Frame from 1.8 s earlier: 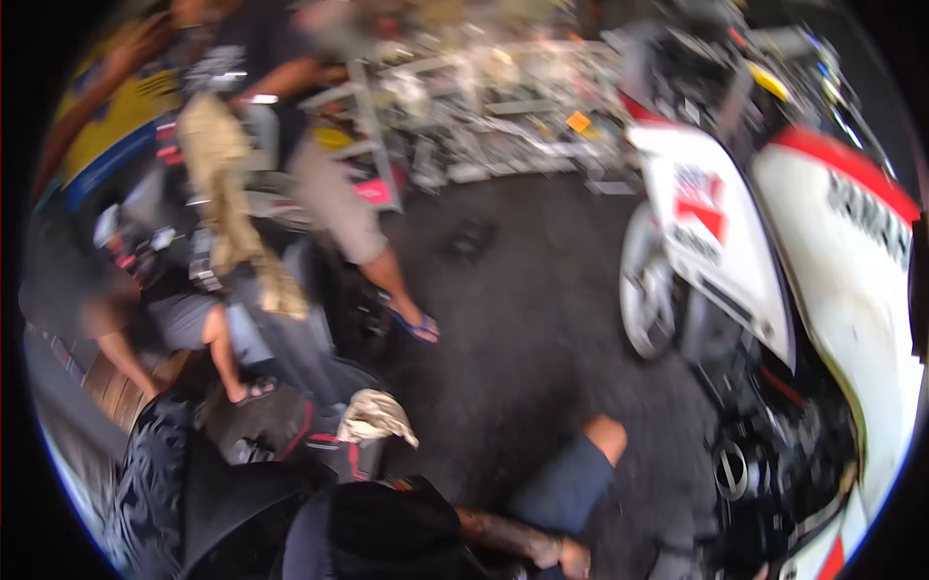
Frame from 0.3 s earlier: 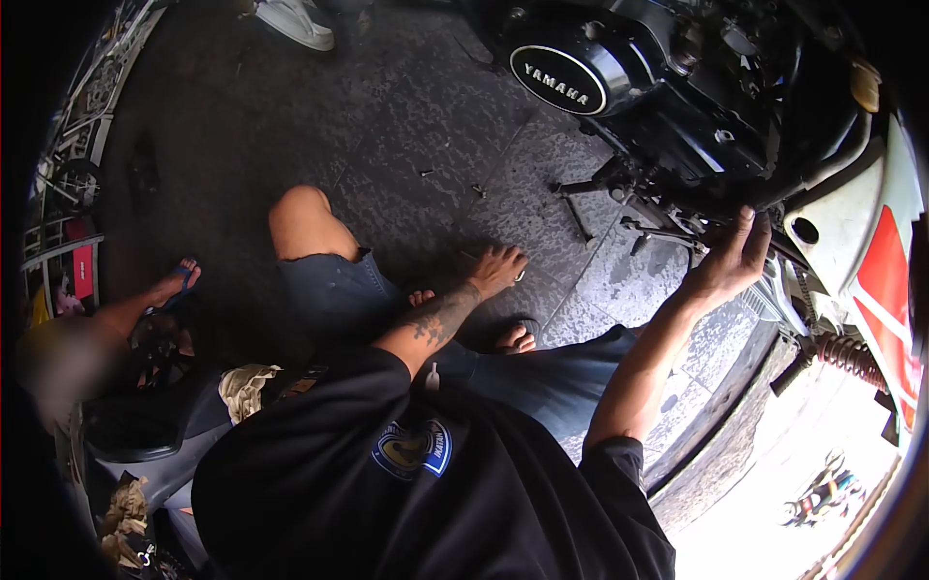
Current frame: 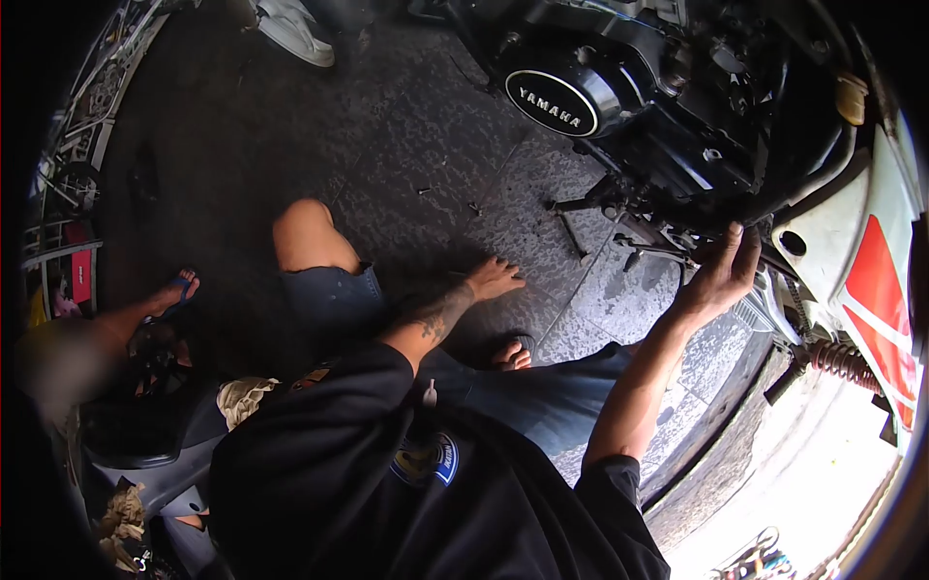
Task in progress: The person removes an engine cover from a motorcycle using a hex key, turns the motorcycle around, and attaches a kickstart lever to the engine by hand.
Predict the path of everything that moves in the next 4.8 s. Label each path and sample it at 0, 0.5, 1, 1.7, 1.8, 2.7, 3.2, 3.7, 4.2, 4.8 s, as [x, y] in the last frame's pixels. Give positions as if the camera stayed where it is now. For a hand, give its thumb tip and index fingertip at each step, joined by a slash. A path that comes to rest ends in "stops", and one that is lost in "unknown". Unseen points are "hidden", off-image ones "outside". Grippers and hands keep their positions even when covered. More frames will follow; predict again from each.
L-shaped hex key: [501, 265] [479, 219] [479, 219] [479, 219] [479, 219] [479, 219] [479, 219] hidden hidden hidden
small dark bolt: [424, 190] [446, 189] [469, 189] [455, 169] [460, 162] hidden hidden hidden hidden hidden
left hand: [511, 286]/[522, 280] [470, 209]/[480, 193] [462, 207]/[462, 199] [460, 170]/[464, 163] [457, 166]/[458, 155] [422, 327]/[383, 275] outside/[439, 529] [747, 514]/[733, 494] unknown
right hand: [738, 221]/[742, 212] [740, 222]/[745, 212] [740, 223]/[743, 212] [733, 221]/[741, 222] [730, 222]/[739, 224] [723, 260]/[747, 236] outside outside [752, 579]/outside [844, 475]/[839, 476]

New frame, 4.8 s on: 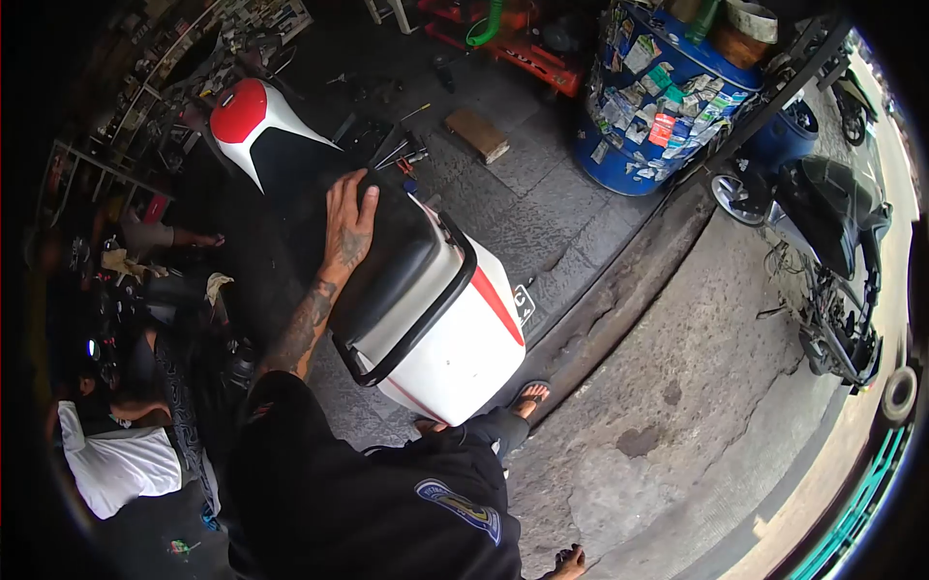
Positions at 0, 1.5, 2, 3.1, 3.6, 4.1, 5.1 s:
bent metal kickstart lever: hidden hidden [373, 57] [387, 80] [399, 80] [383, 52] [346, 136]
left hand: [374, 188]/[364, 171] [336, 214]/[310, 249] [341, 235]/[323, 262] [403, 131]/[409, 135] [386, 118]/[386, 122] [389, 86]/[382, 91] [370, 158]/[361, 163]
right hand: [576, 544]/[572, 543] [553, 74]/[553, 80] [503, 62]/[509, 65] [400, 83]/[406, 81] [402, 82]/[405, 84] [388, 51]/[394, 55] [346, 126]/[353, 134]

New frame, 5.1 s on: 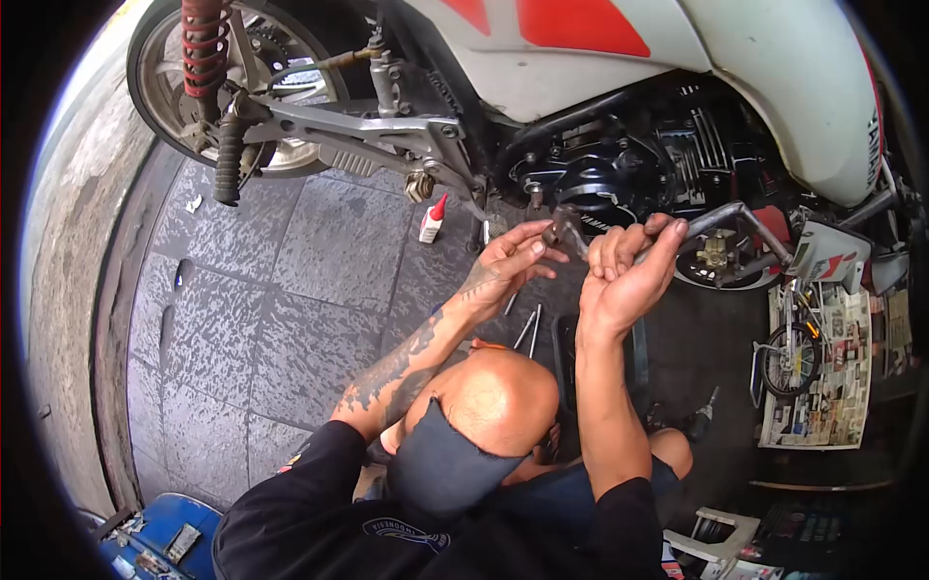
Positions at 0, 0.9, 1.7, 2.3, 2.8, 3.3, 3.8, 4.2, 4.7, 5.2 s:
bent metal kickstart lever: [653, 241] [629, 225] [613, 187] [611, 183] [611, 189] [621, 208] [628, 197] [631, 206] [636, 239] [617, 249]
left hand: [541, 244]/[554, 223] [518, 210]/[553, 217] [518, 204]/[543, 218] [528, 206]/[546, 221] [526, 205]/[548, 223] [518, 204]/[544, 214] [521, 205]/[549, 215] [536, 213]/[536, 223] [535, 221]/[528, 223] [520, 179]/[557, 217]
right hand: [687, 223]/[647, 222] [646, 226]/[603, 220] [627, 168]/[617, 179] [643, 161]/[641, 168] [635, 161]/[629, 170] [636, 174]/[637, 190] [633, 161]/[637, 174] [632, 164]/[641, 180] [642, 207]/[647, 201] [616, 245]/[631, 242]

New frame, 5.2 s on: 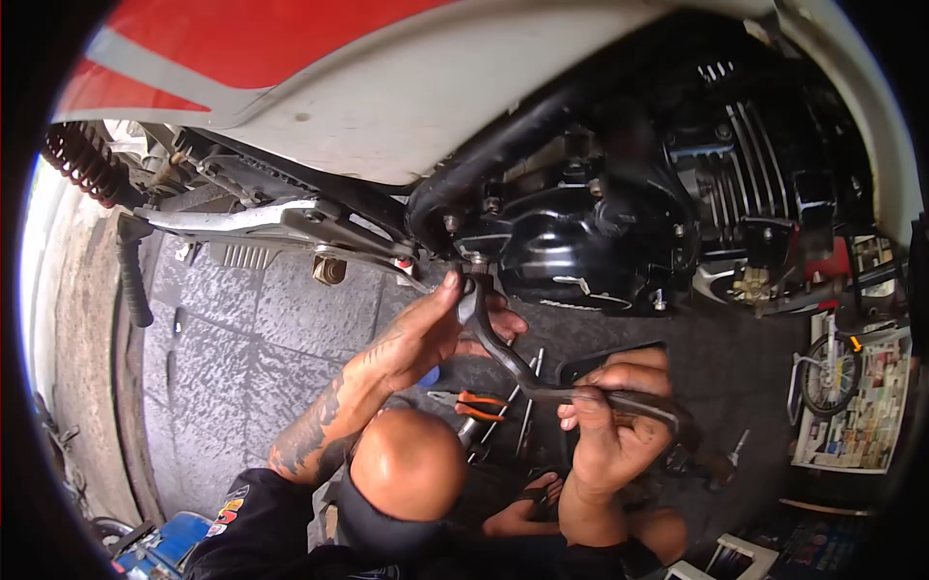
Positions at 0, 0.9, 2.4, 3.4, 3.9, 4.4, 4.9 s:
bent metal kickstart lever: [566, 394] [605, 314] [587, 268] [594, 265] [590, 255] [587, 243] [587, 266]
left hand: [434, 262]/[509, 301] [460, 256]/[504, 264] [466, 243]/[501, 297] [469, 244]/[521, 291] [462, 243]/[520, 277] [481, 243]/[537, 271] [486, 254]/[526, 268]
right hand: [568, 384]/[596, 378] [617, 306]/[618, 307] [544, 307]/[553, 297] [546, 323]/[564, 310] [547, 320]/[570, 306] [560, 316]/[573, 315] [541, 324]/[563, 303]

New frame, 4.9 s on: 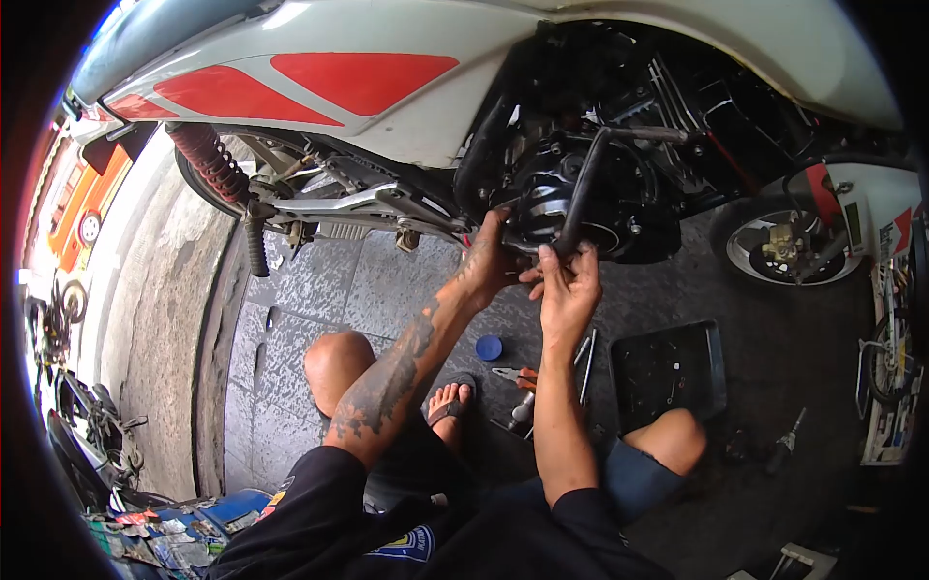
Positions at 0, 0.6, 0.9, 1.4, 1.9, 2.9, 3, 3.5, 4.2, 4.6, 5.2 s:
bent metal kickstart lever: [576, 210] [578, 212] [585, 223] [578, 223] [568, 208] [563, 188] [562, 185] [564, 198] [545, 180] [533, 168] [528, 169]
left hand: [506, 211]/[541, 223] [500, 208]/[519, 222] [505, 214]/[526, 236] [504, 220]/[522, 240] [499, 213]/[520, 237] [494, 202]/[535, 221] [498, 200]/[538, 227] [491, 195]/[518, 228] [510, 210]/[544, 239] [497, 206]/[504, 206] [485, 210]/[486, 189]
right hand: [542, 247]/[560, 236] [544, 244]/[556, 235] [542, 257]/[554, 247] [542, 259]/[551, 249] [538, 248]/[547, 240] [547, 234]/[566, 229] [548, 230]/[568, 228] [549, 235]/[568, 236] [559, 235]/[572, 247] [552, 237]/[574, 243] [542, 245]/[565, 243]

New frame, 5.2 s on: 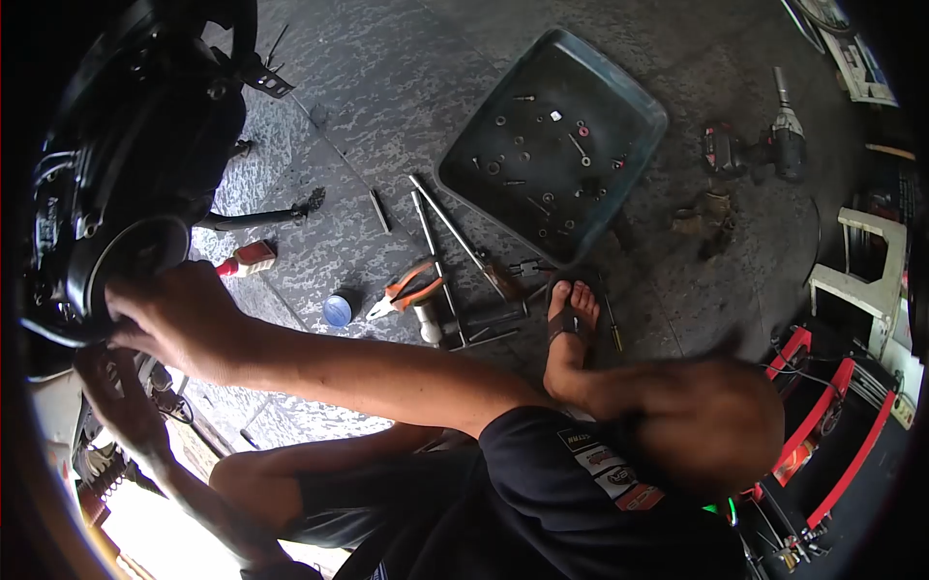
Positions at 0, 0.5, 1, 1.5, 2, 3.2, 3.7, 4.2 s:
bent metal kickstart lever: [61, 333] [64, 311] [60, 296] [54, 303] [51, 304] [56, 301] [66, 292] [59, 302]
small metal washer: hidden hidden hidden hidden hidden [452, 239] [585, 164] hidden
left hand: [115, 349]/[99, 334] [115, 334]/[93, 316] [115, 327]/[87, 306] [113, 333]/[82, 305] [114, 334]/[84, 302] [118, 339]/[92, 312] [104, 338]/[96, 306] [114, 327]/[97, 305]
right hand: [129, 345]/[131, 309] [394, 259]/[401, 256] [534, 249]/[529, 221] [530, 218]/[538, 216] [478, 228]/[476, 224] [451, 242]/[450, 230] [587, 165]/[592, 160] [521, 161]/[522, 145]

